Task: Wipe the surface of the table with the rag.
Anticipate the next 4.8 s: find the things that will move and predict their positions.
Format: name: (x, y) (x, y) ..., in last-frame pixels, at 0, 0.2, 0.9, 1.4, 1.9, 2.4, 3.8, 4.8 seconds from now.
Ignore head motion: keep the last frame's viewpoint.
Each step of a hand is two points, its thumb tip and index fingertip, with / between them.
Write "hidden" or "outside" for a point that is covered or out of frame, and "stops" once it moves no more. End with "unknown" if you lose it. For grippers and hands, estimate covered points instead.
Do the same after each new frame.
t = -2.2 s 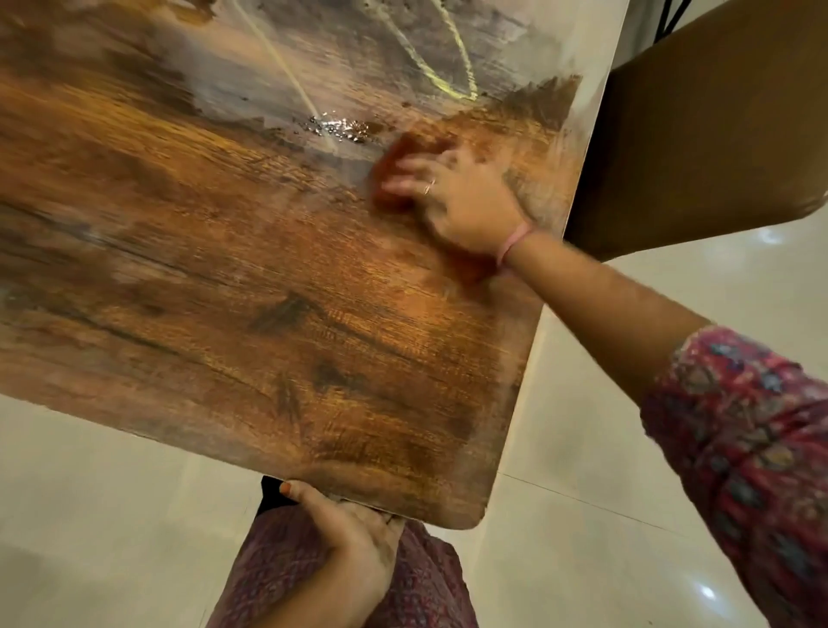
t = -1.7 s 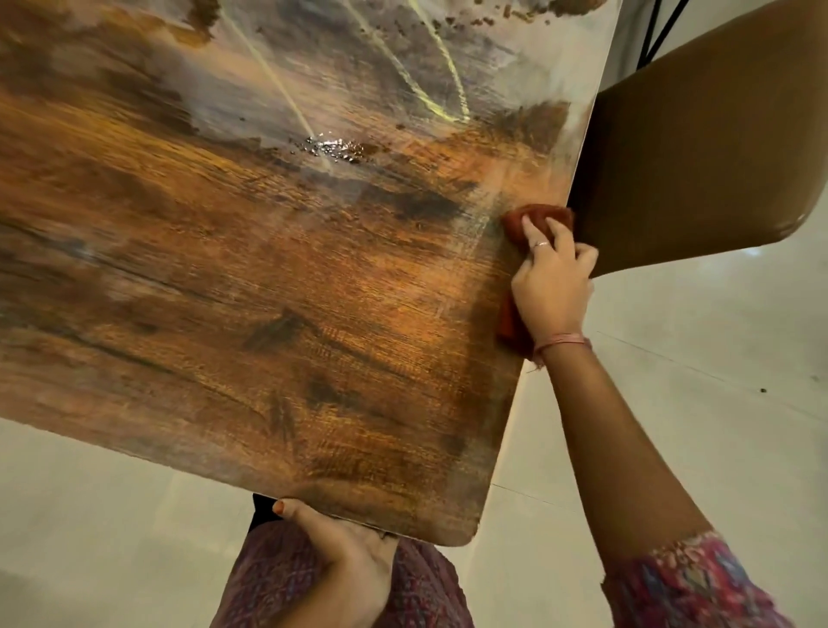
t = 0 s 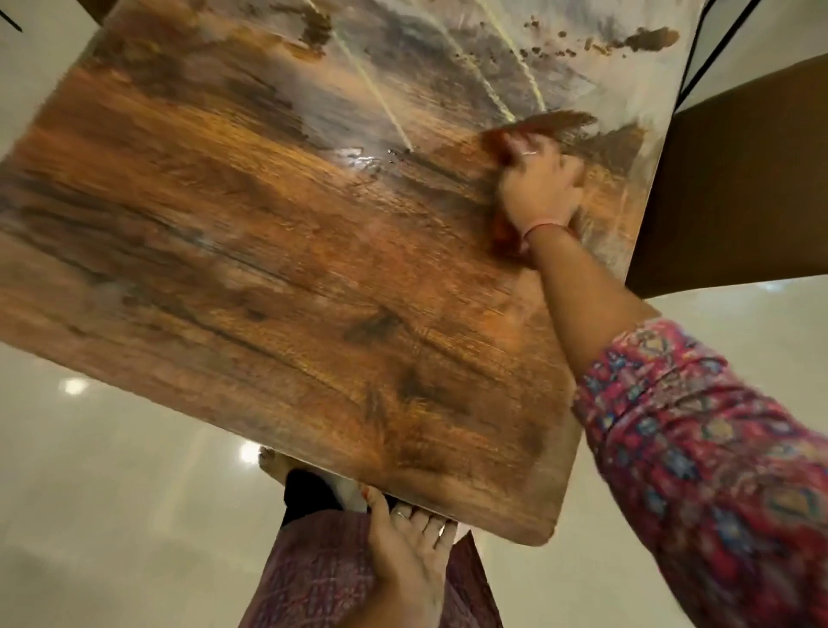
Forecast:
dark red folded rag: hidden (530, 191) (515, 208) (264, 185) (274, 159) (283, 134) (226, 73) (131, 11)

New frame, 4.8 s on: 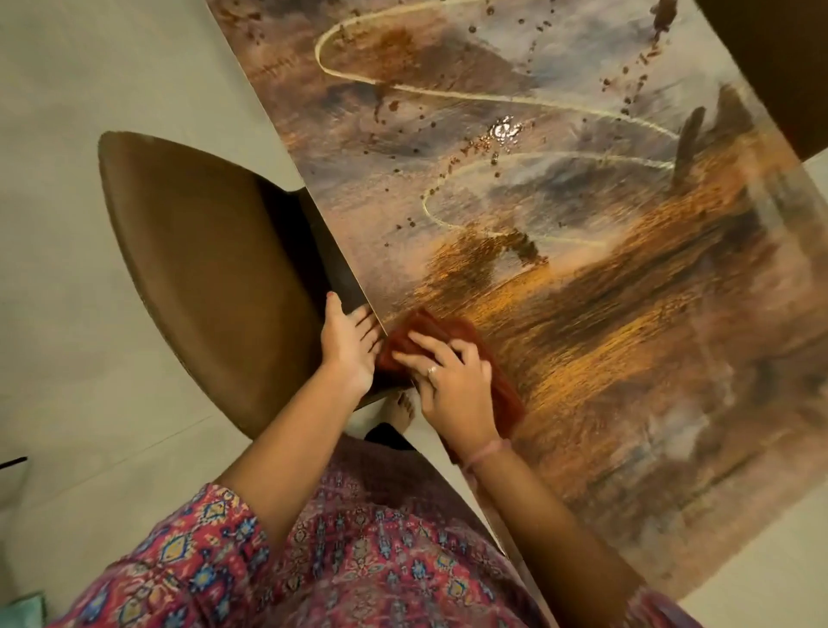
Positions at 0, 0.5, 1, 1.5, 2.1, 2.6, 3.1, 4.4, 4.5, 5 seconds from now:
dark red folded rag: (453, 377) (462, 394) (454, 202) (452, 306) (519, 302) (518, 330) (445, 247) (398, 277) (386, 256) (399, 277)
left hand: (338, 291)/(378, 302) (321, 262)/(359, 276) (353, 264)/(367, 276) (357, 266)/(356, 261) (354, 253)/(345, 290) (351, 255)/(344, 294) (353, 251)/(376, 274) (322, 226)/(347, 224) (328, 226)/(353, 223) (315, 217)/(345, 215)
right hand: (420, 372)/(399, 354) (429, 391)/(410, 373) (423, 181)/(412, 165) (418, 300)/(400, 281) (490, 302)/(470, 277) (485, 327)/(472, 301) (414, 244)/(407, 215) (373, 279)/(346, 254) (362, 252)/(338, 232) (378, 275)/(356, 257)

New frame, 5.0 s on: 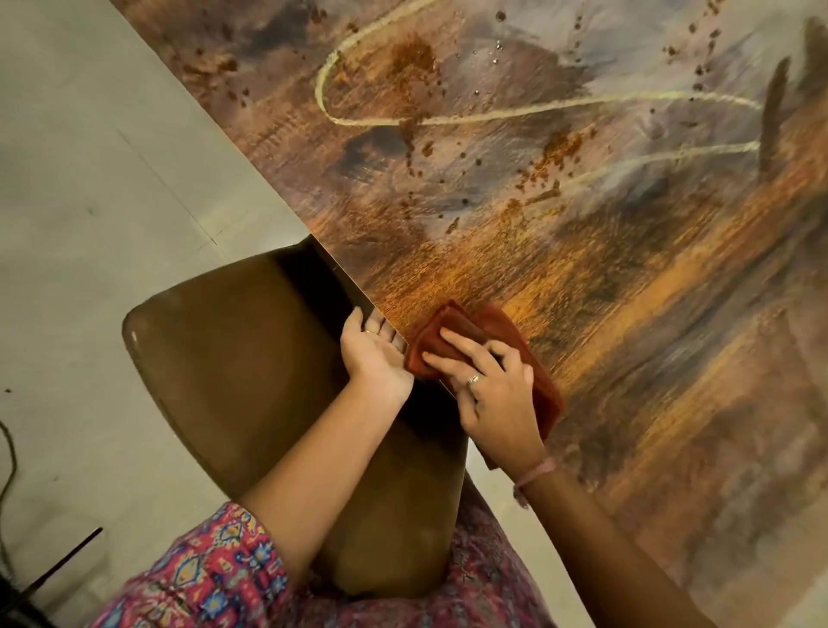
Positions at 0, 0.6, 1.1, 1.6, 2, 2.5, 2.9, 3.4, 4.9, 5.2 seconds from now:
dark red folded rag: (484, 370) (457, 329) (437, 255) (391, 157) (392, 251) (545, 251) (497, 287) (481, 260) (688, 189) (684, 257)
left hand: (364, 305)/(396, 295) (368, 297)/(389, 303) (374, 306)/(379, 304) (363, 307)/(375, 303) (334, 319)/(373, 304) (363, 300)/(367, 287) (372, 298)/(376, 290) (367, 292)/(377, 296) (582, 279)/(568, 235) (583, 278)/(563, 235)
right hand: (459, 371)/(428, 353) (410, 331)/(399, 306) (401, 244)/(380, 221) (341, 146)/(318, 126) (352, 252)/(325, 237) (514, 233)/(498, 202) (464, 293)/(437, 271) (446, 261)/(421, 236) (673, 158)/(663, 136) (657, 242)/(642, 214)

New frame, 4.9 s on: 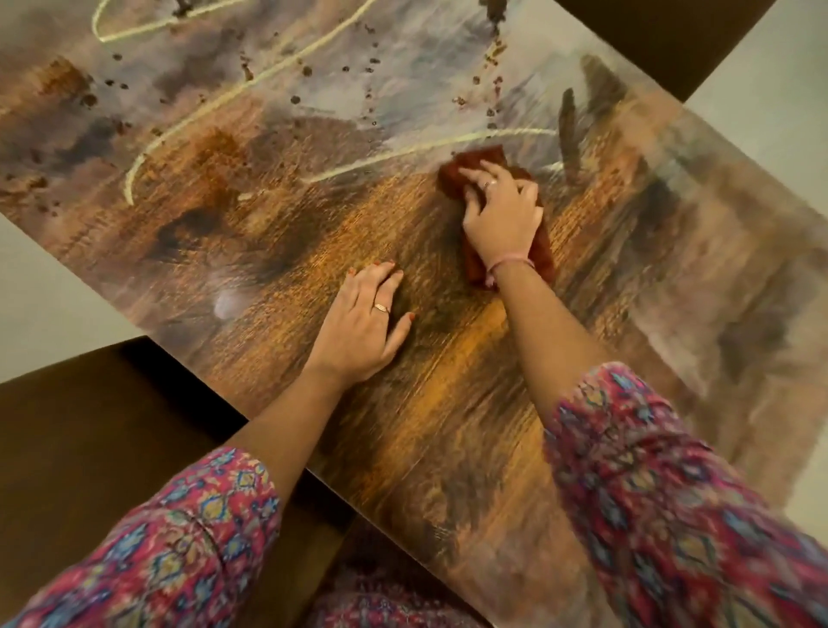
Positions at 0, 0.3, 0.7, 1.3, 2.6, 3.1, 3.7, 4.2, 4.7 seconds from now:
dark red folded rag: (498, 215) (501, 278) (481, 250) (551, 212) (488, 165) (494, 147) (449, 158) (448, 130) (553, 98)
left hand: (408, 316)/(392, 276) (410, 315)/(390, 277) (409, 312)/(389, 278) (408, 311)/(387, 277) (407, 309)/(388, 277) (411, 295)/(391, 274) (437, 291)/(415, 272) (435, 293)/(413, 274) (462, 259)/(447, 235)
right hand: (472, 190)/(462, 173) (475, 269)/(453, 246) (449, 248)/(430, 226) (537, 181)/(529, 160) (462, 144)/(450, 120) (460, 120)/(455, 98) (412, 151)/(389, 125) (408, 122)/(389, 100) (529, 78)/(518, 60)

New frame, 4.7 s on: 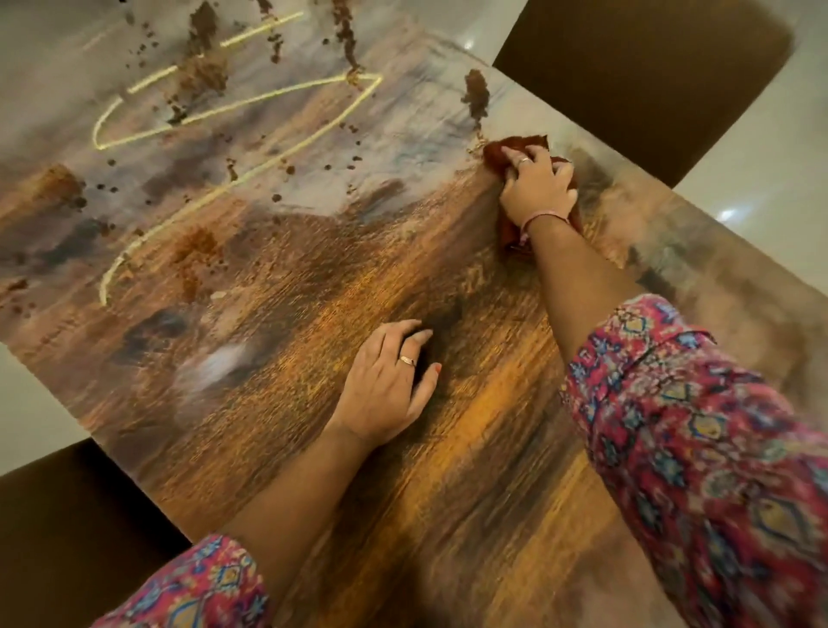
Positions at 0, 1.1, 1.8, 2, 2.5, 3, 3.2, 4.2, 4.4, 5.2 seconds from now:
dark red folded rag: (534, 190) (569, 215) (631, 242) (615, 181) (611, 172) (577, 158) (497, 187) (540, 152) (605, 162) (602, 173)
left hand: (435, 364)/(422, 334) (449, 307)/(434, 282) stops
right hand: (508, 173)/(498, 155) (536, 183)/(534, 175) (591, 208)/(621, 184) (585, 146)/(614, 130) (576, 146)/(589, 121) (540, 133)/(558, 107) (458, 202)/(445, 170) (503, 133)/(500, 111) (575, 131)/(588, 114) (567, 151)/(580, 126)

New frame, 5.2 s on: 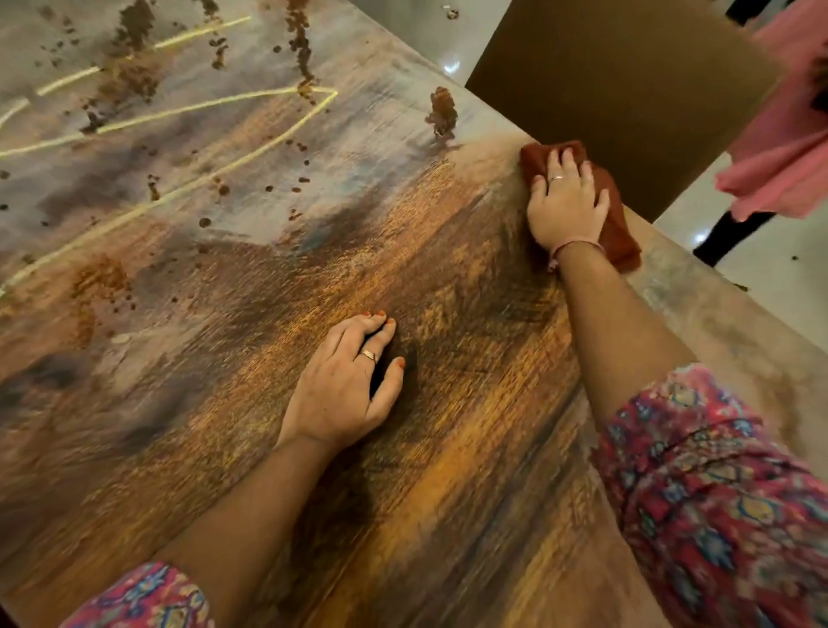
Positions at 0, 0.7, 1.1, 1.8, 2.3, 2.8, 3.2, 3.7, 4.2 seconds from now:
dark red folded rag: (578, 205) (544, 203) (527, 203) (520, 152) (530, 166) (497, 171) (499, 187) (488, 181) (496, 177)
left hand: (398, 357)/(384, 325) (398, 358)/(382, 325) (399, 360)/(383, 326) (385, 349)/(384, 325) stops
right hand: (540, 179)/(554, 153) (503, 185)/(502, 154) (481, 180)/(478, 156) (480, 128)/(479, 102) (490, 135)/(496, 116) (455, 144)/(464, 124) (463, 153)/(470, 133) (445, 154)/(450, 127) (448, 154)/(444, 139)

